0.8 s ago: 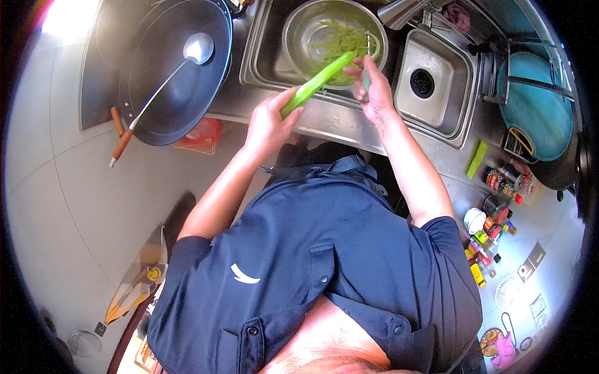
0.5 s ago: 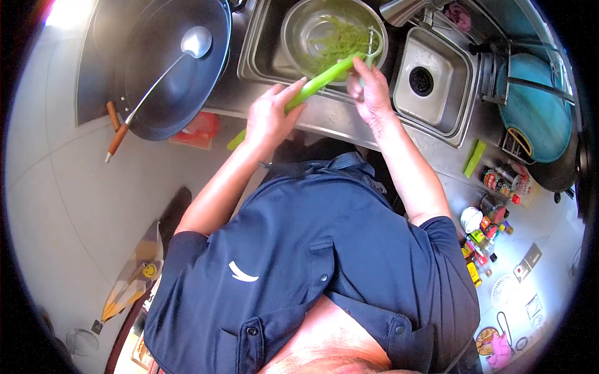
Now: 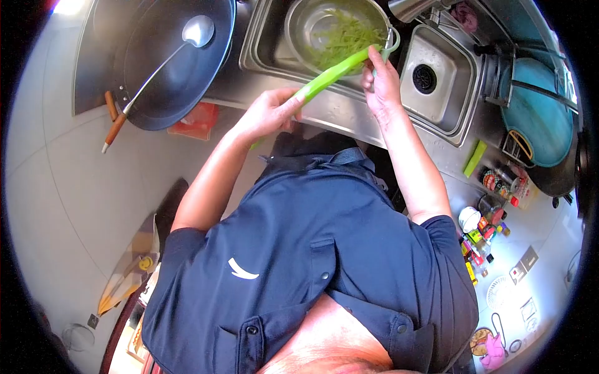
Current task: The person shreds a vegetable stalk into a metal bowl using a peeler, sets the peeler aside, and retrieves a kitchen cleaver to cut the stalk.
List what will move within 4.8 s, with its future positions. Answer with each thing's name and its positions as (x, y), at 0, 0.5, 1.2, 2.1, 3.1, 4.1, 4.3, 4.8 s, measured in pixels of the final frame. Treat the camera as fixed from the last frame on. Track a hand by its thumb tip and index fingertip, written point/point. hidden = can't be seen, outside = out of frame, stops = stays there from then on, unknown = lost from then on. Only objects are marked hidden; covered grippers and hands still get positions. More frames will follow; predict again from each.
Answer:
long green vegetable stalk: (312, 89) (309, 95) (304, 85) (301, 86) (307, 88) (304, 78) (302, 76) (308, 72)
mint green peeler: (387, 51) (374, 58) (320, 85) (359, 47) (367, 38) (374, 34) (369, 39) (339, 64)
left hand: (306, 98)/(306, 99) (304, 99)/(312, 98) (302, 93)/(310, 83) (300, 94)/(306, 80) (301, 107)/(308, 103) (297, 98)/(302, 87) (295, 94)/(302, 86) (306, 87)/(312, 78)
right hand: (373, 50)/(369, 51) (353, 59)/(352, 56) (320, 95)/(327, 87) (338, 55)/(340, 59) (356, 38)/(347, 41) (372, 35)/(378, 38) (360, 41)/(361, 47) (314, 79)/(324, 77)

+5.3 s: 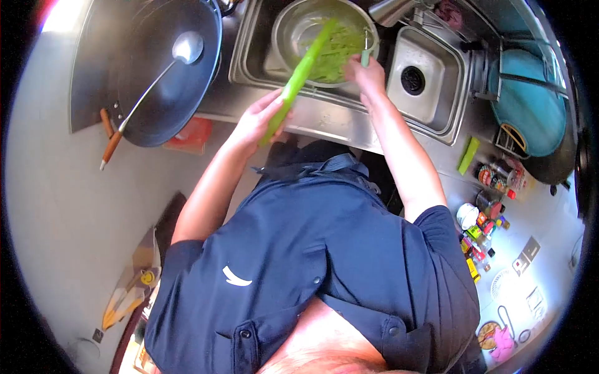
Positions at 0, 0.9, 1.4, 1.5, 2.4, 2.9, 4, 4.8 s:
long green vegetable stalk: (297, 81) (302, 93) (336, 106) (338, 105) (352, 105) (325, 112) (346, 112) (367, 109)
mint green peeler: (366, 53) (357, 50) (400, 84) (431, 105) (459, 149) (457, 154) stops
left hand: (284, 99)/(290, 91) (279, 124)/(282, 104) (341, 111)/(340, 108) (341, 114)/(340, 107) (356, 124)/(350, 107) (332, 120)/(327, 114) (353, 116)/(345, 116) (373, 117)/(362, 116)
right hand: (350, 60)/(352, 59) (352, 44)/(342, 41) (399, 87)/(391, 81) (429, 108)/(430, 107) (458, 162)/(469, 159) (522, 160)/(522, 161) unknown

